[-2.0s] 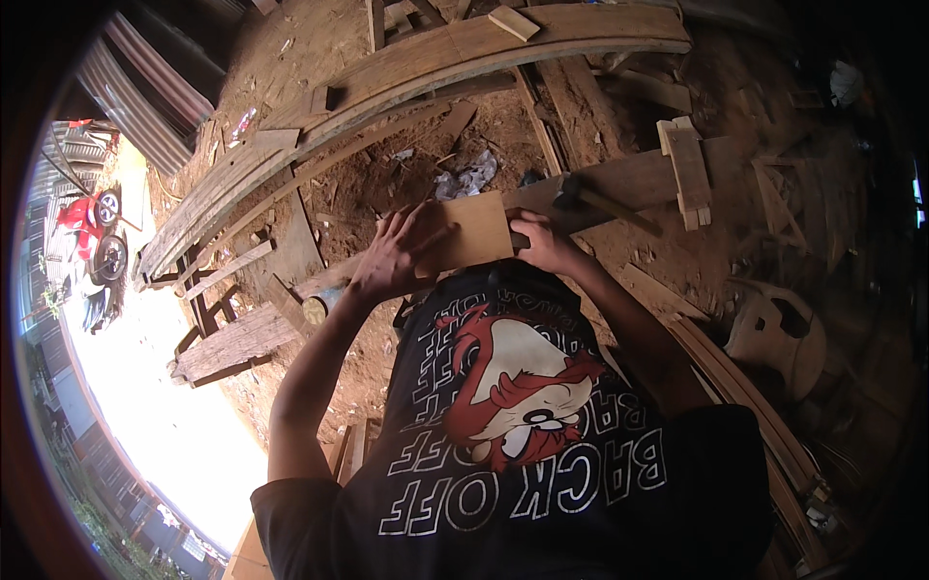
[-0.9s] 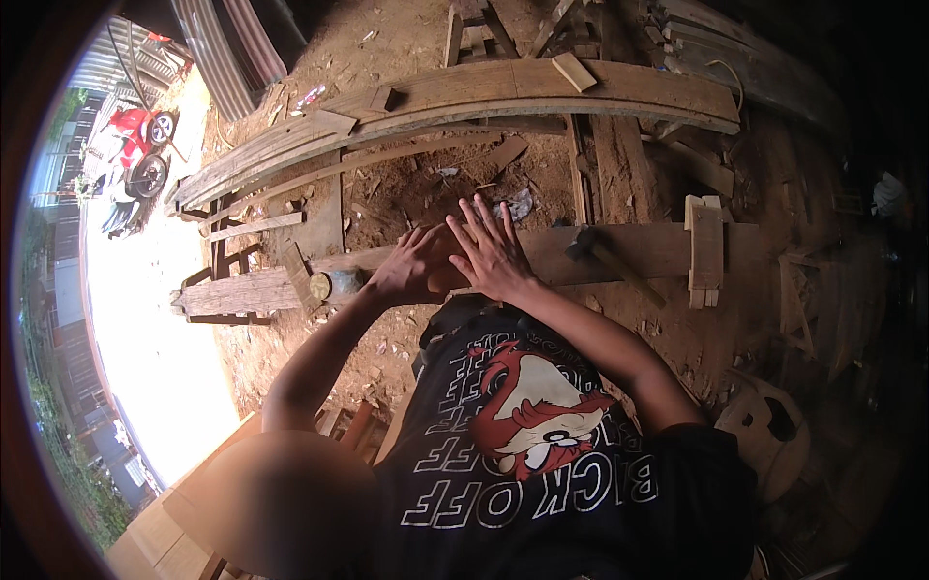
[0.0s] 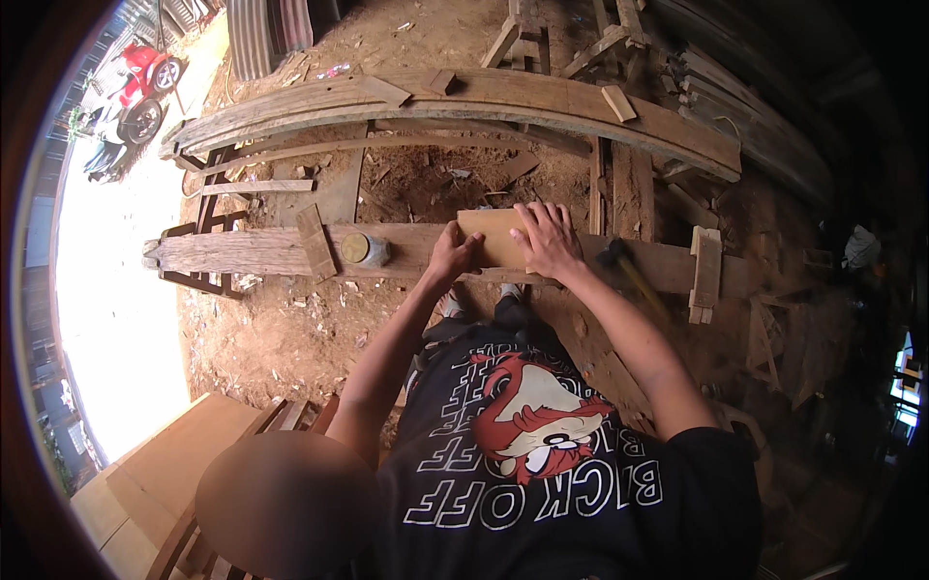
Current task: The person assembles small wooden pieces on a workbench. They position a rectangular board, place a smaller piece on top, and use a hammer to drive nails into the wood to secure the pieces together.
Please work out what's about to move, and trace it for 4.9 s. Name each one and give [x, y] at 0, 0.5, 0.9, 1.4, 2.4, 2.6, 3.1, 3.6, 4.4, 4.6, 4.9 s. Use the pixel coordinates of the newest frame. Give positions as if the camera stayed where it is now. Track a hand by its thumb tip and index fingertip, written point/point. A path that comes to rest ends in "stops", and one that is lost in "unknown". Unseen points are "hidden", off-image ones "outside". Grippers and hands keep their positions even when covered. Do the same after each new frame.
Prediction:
rectangular plywood board: [504, 239] [509, 236] [510, 237] [537, 245] [518, 230] [519, 235] [522, 234] [525, 237] [512, 240] [473, 246] [492, 297]
narrow wooden block: hidden [538, 272] [539, 277] [547, 268] [544, 269] [545, 271] [542, 270] [546, 275] [575, 198] [581, 180] [561, 80]
left hand: [482, 231]/[474, 231] [475, 224]/[465, 227] [478, 225]/[471, 224] [484, 265]/[496, 262] [479, 220]/[483, 207] [485, 227]/[488, 215] [489, 222]/[492, 207] [490, 226]/[492, 212] [466, 237]/[470, 218] [437, 264]/[434, 243] [456, 317]/[450, 294]
right hand: [515, 231]/[520, 204] [580, 247]/[589, 221] [531, 279]/[558, 243] [544, 259]/[554, 242] [533, 268]/[550, 253] [537, 268]/[556, 255] [533, 259]/[546, 247] [533, 266]/[546, 252] [548, 262]/[561, 242] [563, 181]/[582, 162] [551, 96]/[561, 70]

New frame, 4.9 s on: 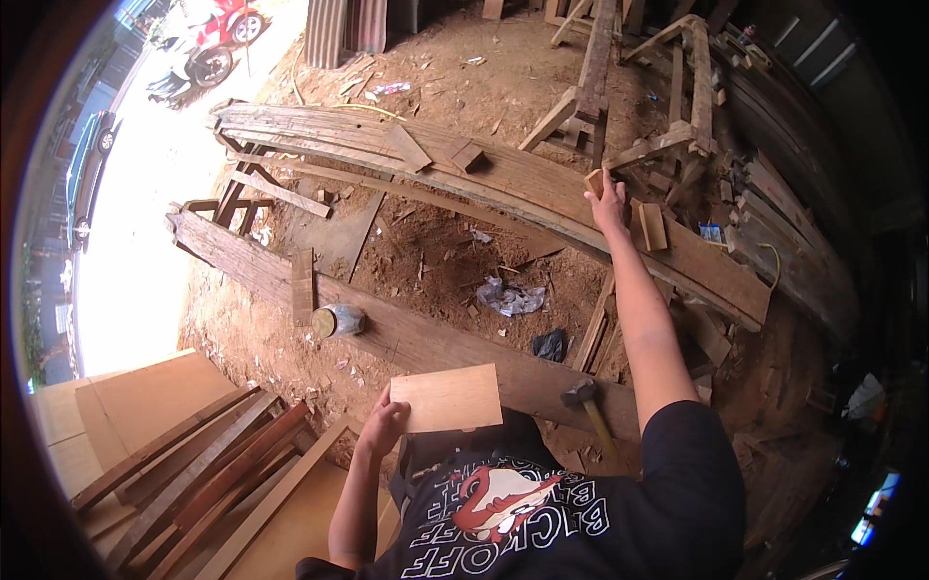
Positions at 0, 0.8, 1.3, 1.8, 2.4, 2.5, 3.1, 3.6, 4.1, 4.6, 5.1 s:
rectangular plywood board: [447, 399] [451, 379] [427, 375] [414, 353] [414, 314] [427, 330] [435, 337] [445, 330] [426, 326] [431, 334] [463, 360]
narrow wooden block: [597, 186] [600, 211] stops
gray sandpaper strip with brown backing: [409, 148] [409, 148] [420, 178] [527, 348] [412, 358] [415, 356] hidden hidden hidden [423, 364] [423, 369]
left hand: [405, 407]/[409, 382] [417, 381]/[420, 352] [396, 372]/[407, 345] [373, 353]/[386, 334] [373, 326]/[377, 309] [388, 331]/[393, 317] [394, 330]/[400, 326] [403, 336]/[414, 335] [377, 322]/[391, 334] [383, 326]/[397, 340] [432, 343]/[439, 353]
right hand: [584, 197]/[605, 169] [425, 185]/[426, 160] [431, 195]/[454, 174] [507, 354]/[521, 339] [412, 344]/[418, 329] [413, 342]/[417, 326] [412, 340]/[413, 325] [417, 341]/[422, 325] [420, 342]/[431, 327] [449, 348]/[451, 346] [468, 393]/[485, 345]

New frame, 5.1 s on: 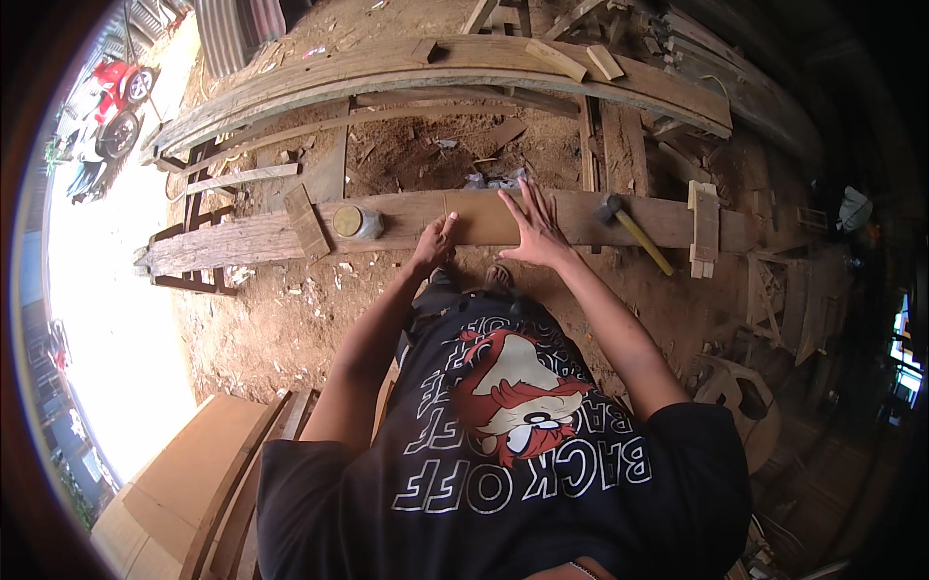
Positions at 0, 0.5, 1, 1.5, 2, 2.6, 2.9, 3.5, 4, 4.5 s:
rectangular plywood board: [491, 217] [520, 221] [494, 223] [481, 214] [483, 217] [483, 225] [479, 222] [477, 232] [474, 222] [476, 221]
gray sandpaper strip with brown backing: [462, 228] [468, 223] [430, 209] [432, 221] [427, 214] [420, 232] stops
left hand: [455, 214]/[464, 226] [457, 235]/[446, 211] [446, 233]/[413, 213] [448, 248]/[422, 225] [450, 246]/[423, 223] [440, 273]/[435, 276] [437, 267]/[437, 267] [425, 224]/[414, 208] [446, 221]/[431, 219] [432, 218]/[425, 218]
right hand: [507, 250]/[508, 188] [518, 251]/[520, 197] [499, 249]/[493, 197] [490, 241]/[468, 192] [492, 244]/[470, 201] [491, 251]/[470, 211] [488, 247]/[464, 209] [476, 226]/[473, 226] [489, 240]/[471, 189] [495, 242]/[470, 199]

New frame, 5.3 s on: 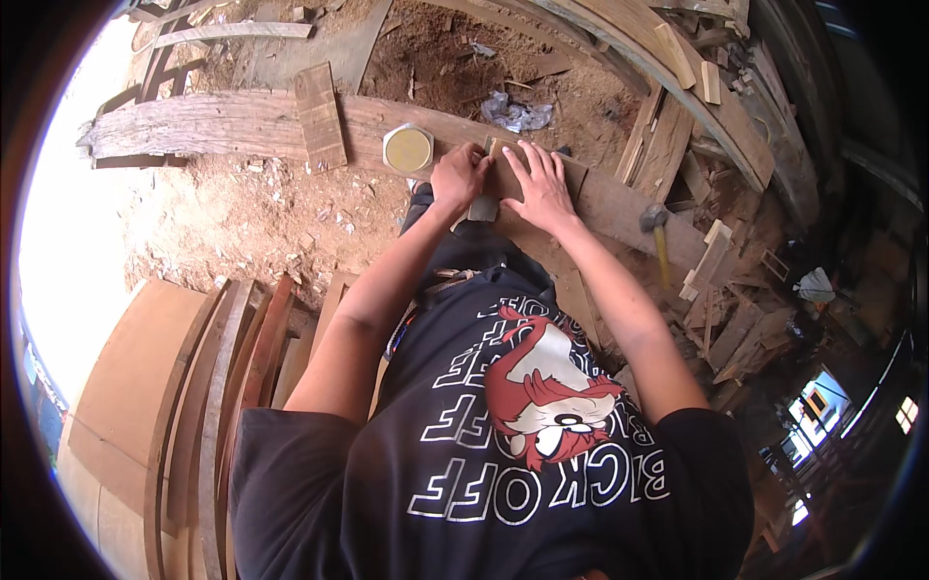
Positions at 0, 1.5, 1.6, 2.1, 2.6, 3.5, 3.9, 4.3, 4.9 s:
rectangular plywood board: [534, 177] [554, 185] [554, 184] [561, 178] [520, 171] stops
gray sandpaper strip with brown backing: [483, 204] [521, 181] [530, 183] [485, 164] [478, 199] stops
left hand: [492, 159]/[479, 155] [498, 211]/[497, 163] [503, 212]/[508, 166] [480, 192]/[478, 151] [455, 169]/[445, 149] [478, 142]/[461, 134] [474, 143]/[460, 137] [469, 140]/[454, 137] [468, 139]/[452, 134]
right hand: [507, 200]/[506, 148] [515, 202]/[519, 154] [516, 200]/[526, 150] [538, 199]/[546, 151] [508, 197]/[497, 158] [505, 197]/[500, 159] [504, 199]/[500, 160] [526, 190]/[541, 152] [547, 190]/[546, 186]

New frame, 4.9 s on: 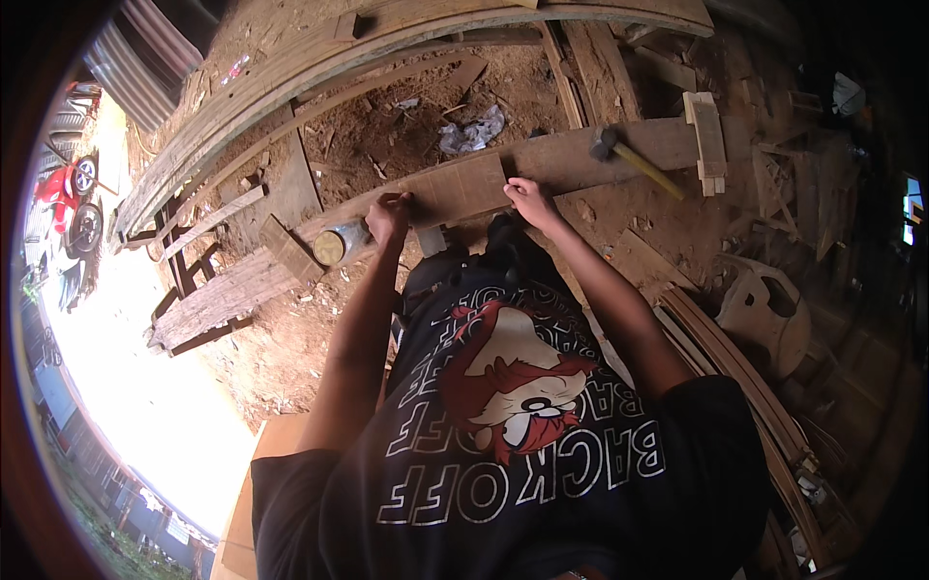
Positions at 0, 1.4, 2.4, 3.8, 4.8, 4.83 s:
small wooden slab with nails: [290, 251] [290, 251] [290, 251] [290, 248] [322, 247] [321, 239]
left hand: [408, 194]/[398, 197] [410, 192]/[402, 195] [407, 223]/[397, 223] [309, 240]/[274, 250] [291, 236]/[337, 213] [293, 230]/[340, 207]
right hand: [505, 186]/[508, 182] [507, 177]/[511, 172] [592, 235]/[587, 238] [546, 189]/[532, 180] [349, 304]/[323, 279] [350, 310]/[324, 285]

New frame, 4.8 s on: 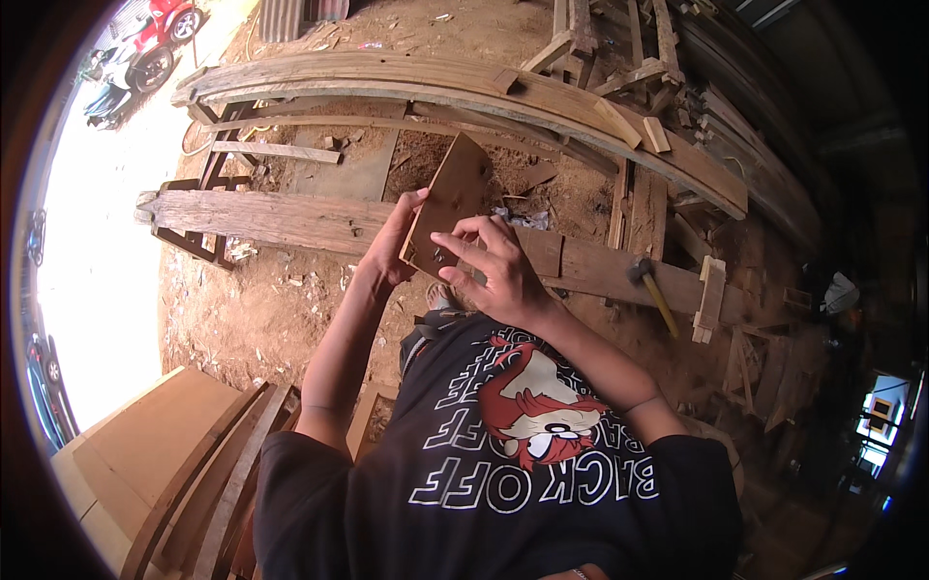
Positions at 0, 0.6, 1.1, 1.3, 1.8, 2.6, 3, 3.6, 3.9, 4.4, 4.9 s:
small wooden slab with nails: [447, 207] [506, 208] [590, 227] [586, 236] [577, 271] [599, 273] stops
left hand: [419, 188]/[457, 200] [493, 189]/[506, 184] [612, 228]/[561, 190] [597, 234]/[573, 198] [561, 278]/[587, 259] [586, 291]/[595, 257] stops
right hand: [445, 273]/[440, 238] [487, 277]/[502, 240] [604, 267]/[601, 259] [605, 265]/[595, 265] [640, 315]/[654, 297] [629, 335]/[641, 324] [622, 330]/[637, 318] [630, 332]/[646, 324] [615, 330]/[632, 319] [627, 327]/[644, 318] [629, 330]/[645, 322]

